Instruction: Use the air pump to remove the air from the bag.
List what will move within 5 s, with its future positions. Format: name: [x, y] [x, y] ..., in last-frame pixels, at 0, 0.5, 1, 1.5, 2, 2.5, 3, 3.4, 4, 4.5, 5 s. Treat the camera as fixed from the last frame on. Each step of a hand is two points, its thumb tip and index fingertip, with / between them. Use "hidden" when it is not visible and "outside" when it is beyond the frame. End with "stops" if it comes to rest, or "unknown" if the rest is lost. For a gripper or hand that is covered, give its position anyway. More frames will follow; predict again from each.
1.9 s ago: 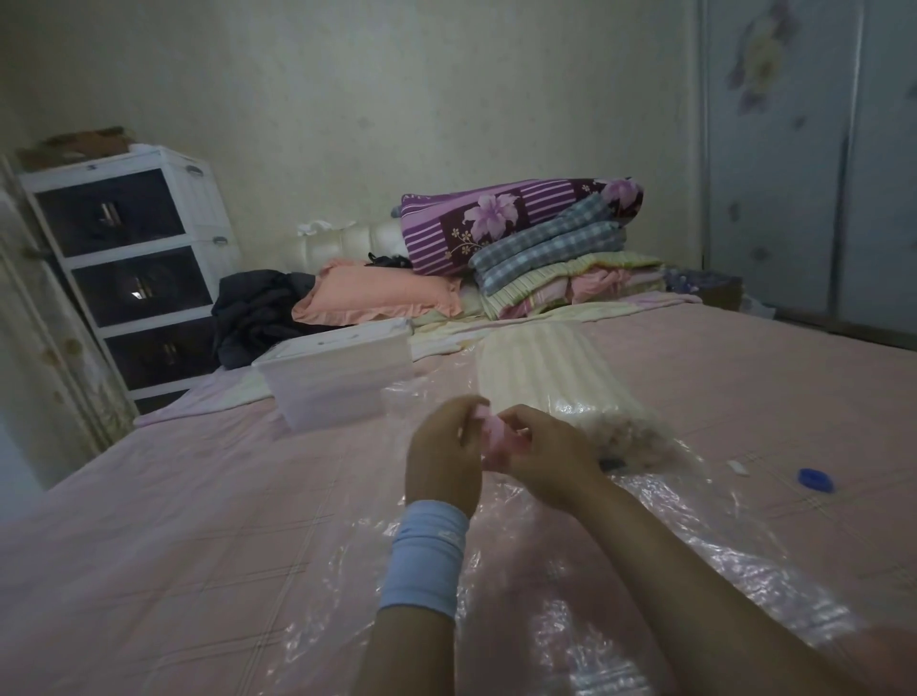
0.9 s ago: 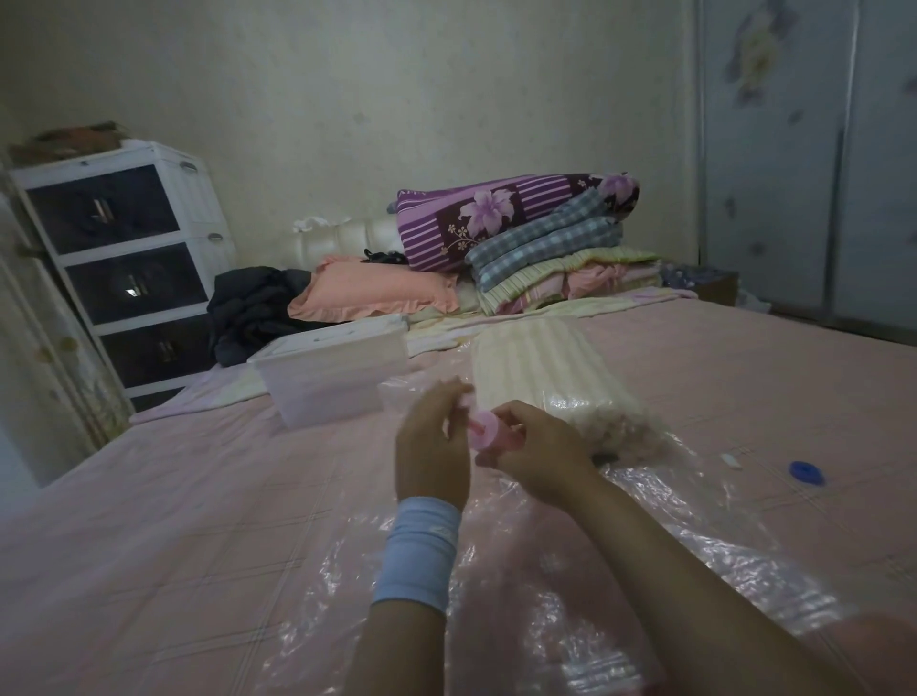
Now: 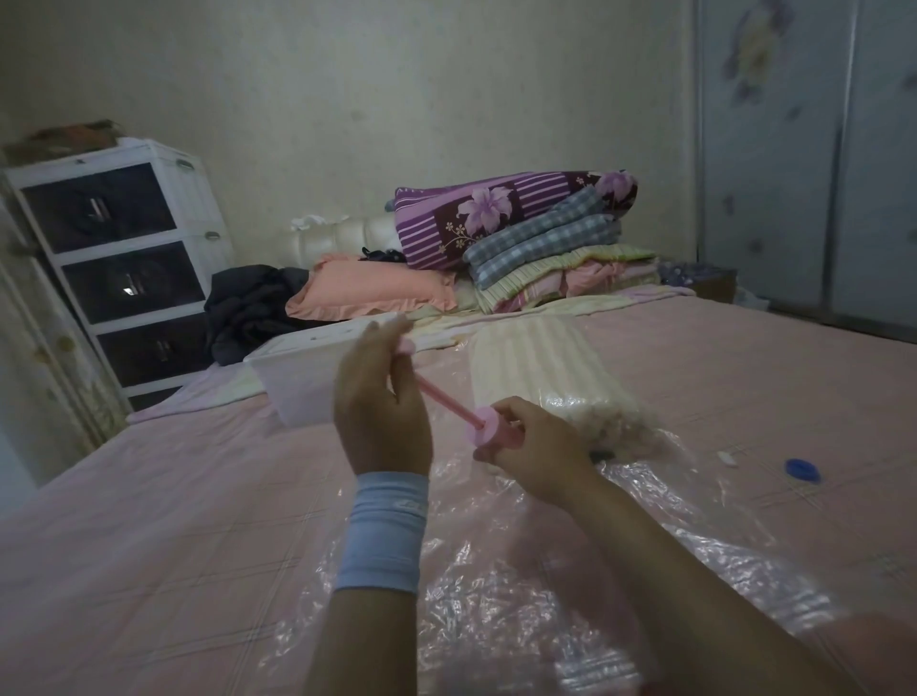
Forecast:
pink hand air pump: [487, 428] [485, 430] [486, 426] [490, 422] [491, 421] [492, 420] [492, 419] [495, 427] [520, 422] [576, 402] [596, 404]
left hand: [398, 347]/[403, 322] [389, 341]/[391, 317] [390, 332]/[398, 313] [395, 320]/[404, 300] [399, 315]/[404, 294] [397, 315]/[404, 297] [422, 333]/[430, 316] [471, 397]/[486, 390] [513, 407]/[520, 375] [589, 414]/[598, 390] [611, 432]/[604, 390]
right hand: [471, 454]/[489, 418] [470, 454]/[488, 418] [474, 451]/[489, 416] [477, 447]/[494, 414] [477, 445]/[493, 413] [475, 445]/[493, 412] [477, 443]/[494, 411] [473, 444]/[490, 415] [492, 431]/[503, 411] [569, 388]/[594, 332] [670, 272]/[641, 255]

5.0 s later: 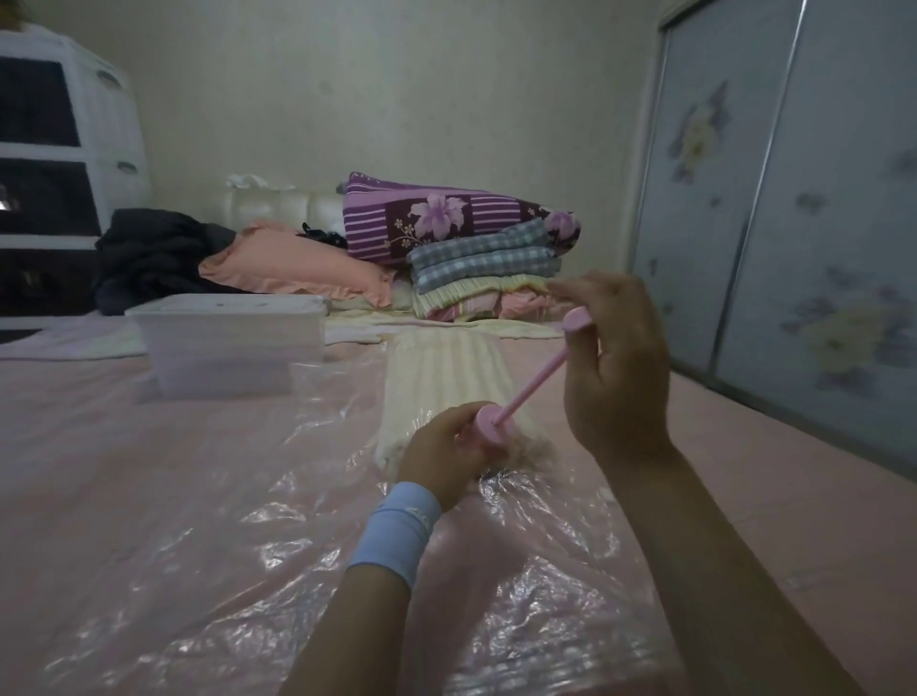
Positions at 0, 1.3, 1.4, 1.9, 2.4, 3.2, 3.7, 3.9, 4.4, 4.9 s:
pink hand air pump: [494, 423] [484, 429] [480, 424] [475, 425] [475, 428] [469, 432] [462, 433] [462, 428] [468, 429] [469, 434]
left hand: [506, 455]/[506, 411] [501, 452]/[502, 426] [499, 455]/[499, 419] [495, 457]/[489, 411] [496, 458]/[490, 414] [491, 452]/[477, 420] [479, 455]/[467, 431] [483, 452]/[467, 424] [486, 454]/[472, 427] [485, 458]/[472, 431]
right hand: [583, 307]/[561, 284] [503, 401]/[480, 388] [533, 333]/[509, 316] [533, 322]/[512, 296] [521, 331]/[503, 307] [488, 413]/[464, 389] [479, 414]/[451, 385] [496, 346]/[478, 314] [494, 365]/[474, 336] [493, 380]/[470, 350]

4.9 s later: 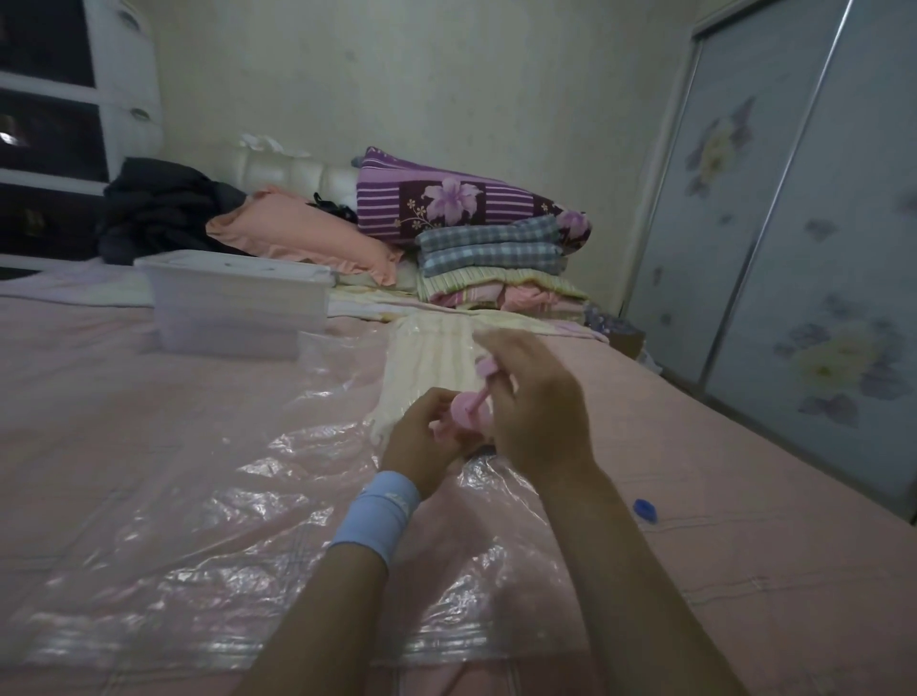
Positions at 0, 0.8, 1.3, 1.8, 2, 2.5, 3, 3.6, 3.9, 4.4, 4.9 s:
pink hand air pump: [470, 412] [470, 416] [472, 414] [470, 413] [454, 425] [452, 424] [459, 423] [465, 424] [467, 415] stops
right hand: [500, 361]/[480, 331] [508, 358]/[488, 332] [517, 347]/[498, 319] [515, 314]/[506, 285] [472, 413]/[451, 391] [470, 411]/[449, 386] [477, 409]/[461, 379] [487, 411]/[465, 391] [524, 329]/[515, 301] [520, 310]/[507, 285] [523, 309]/[512, 285]

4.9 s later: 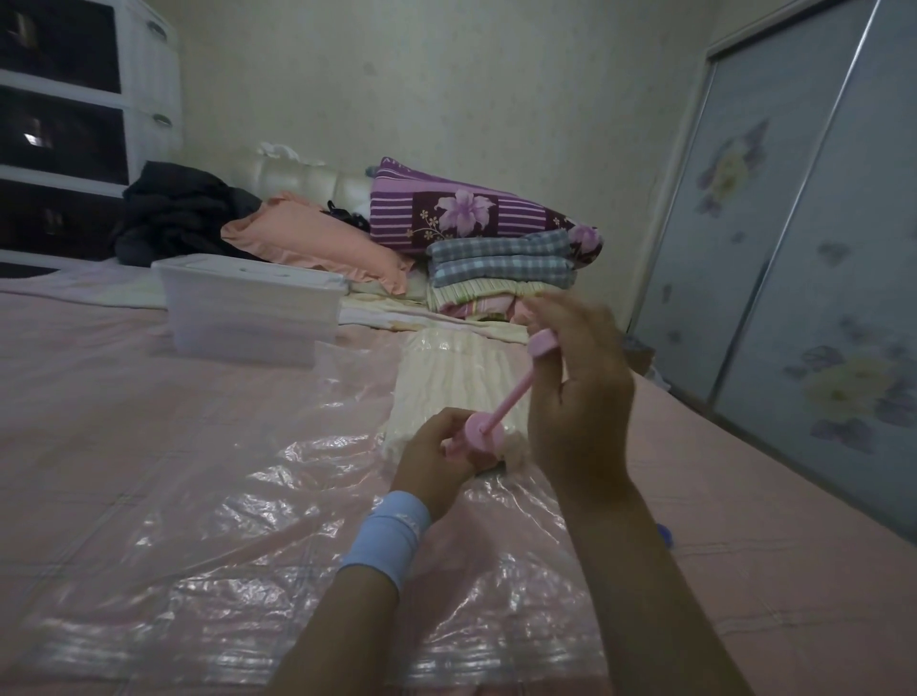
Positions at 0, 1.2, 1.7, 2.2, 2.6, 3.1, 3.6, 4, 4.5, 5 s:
pink hand air pump: [483, 432] [481, 437] [482, 435] [488, 435] [479, 430] [447, 454] [425, 423] [400, 408] stops
left hand: [491, 457]/[483, 431] [493, 463]/[488, 435] [489, 461]/[489, 435] [492, 464]/[491, 432] [490, 454]/[483, 424] [428, 428]/[460, 403] [433, 394]/[426, 400] [314, 269]/[322, 260] [328, 297]/[335, 286] [356, 309]/[364, 303]
right hand: [551, 328]/[539, 303] [505, 418]/[485, 397] [506, 413]/[488, 385] [531, 378]/[523, 343] [537, 330]/[532, 296] [451, 442]/[451, 370] [400, 441]/[411, 411] [381, 430]/[395, 400] [381, 433]/[395, 404] [380, 439]/[402, 402]

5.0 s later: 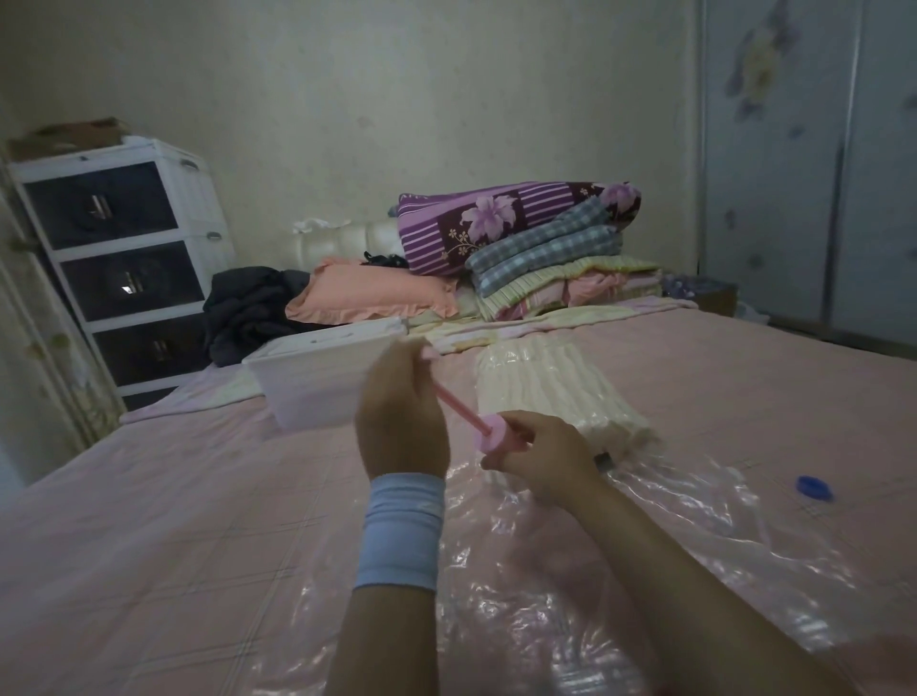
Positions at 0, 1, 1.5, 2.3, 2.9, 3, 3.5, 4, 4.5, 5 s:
pink hand air pump: [493, 433] [504, 441] [497, 439] [495, 436] [498, 436] [498, 437] [504, 434] [500, 442] [508, 445] [500, 440]
left hand: [420, 355]/[426, 346] [493, 424]/[498, 428] [478, 415]/[490, 406] [450, 371]/[458, 363] [461, 373]/[471, 371] [428, 341]/[434, 329] [466, 361]/[477, 359] [487, 418]/[498, 425] [495, 430]/[507, 426] [443, 362]/[446, 342]

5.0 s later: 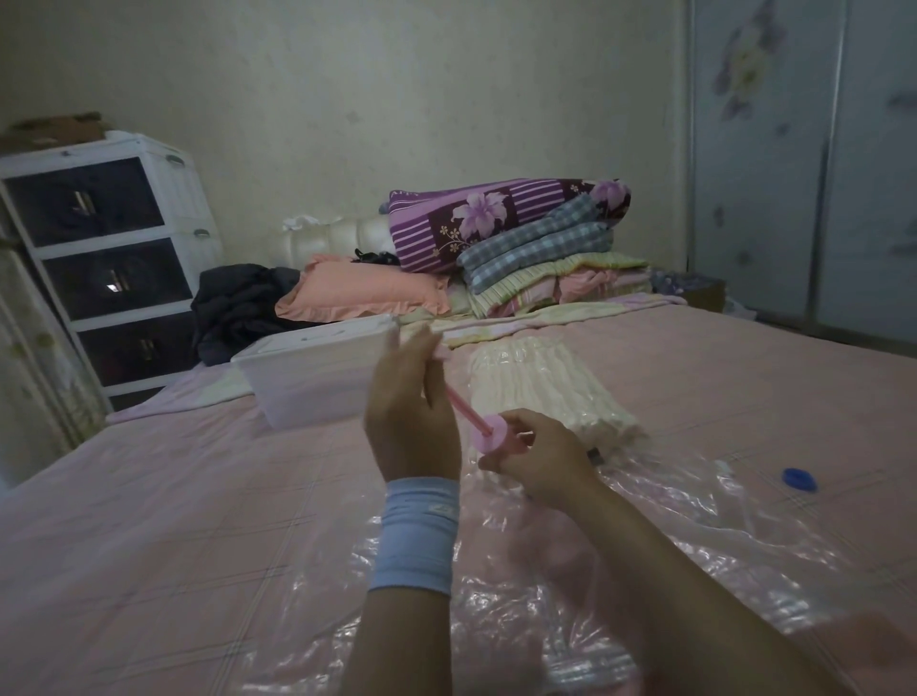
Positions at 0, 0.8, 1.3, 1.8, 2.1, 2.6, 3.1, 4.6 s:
pink hand air pump: [491, 435] [502, 436] [490, 435] [491, 436] [497, 435] [501, 437] [492, 436] [547, 451]
left hand: [434, 357]/[437, 337] [484, 412]/[497, 406] [445, 371]/[459, 357] [416, 326]/[417, 313] [485, 408]/[494, 413] [483, 410]/[495, 408] [433, 348]/[437, 330] [540, 418]/[550, 398]
right hand: [475, 464]/[490, 424] [480, 449]/[491, 427] [474, 464]/[491, 425] [477, 468]/[491, 427] [481, 458]/[491, 428] [480, 451]/[490, 428] [477, 466]/[491, 425] [519, 442]/[518, 422]

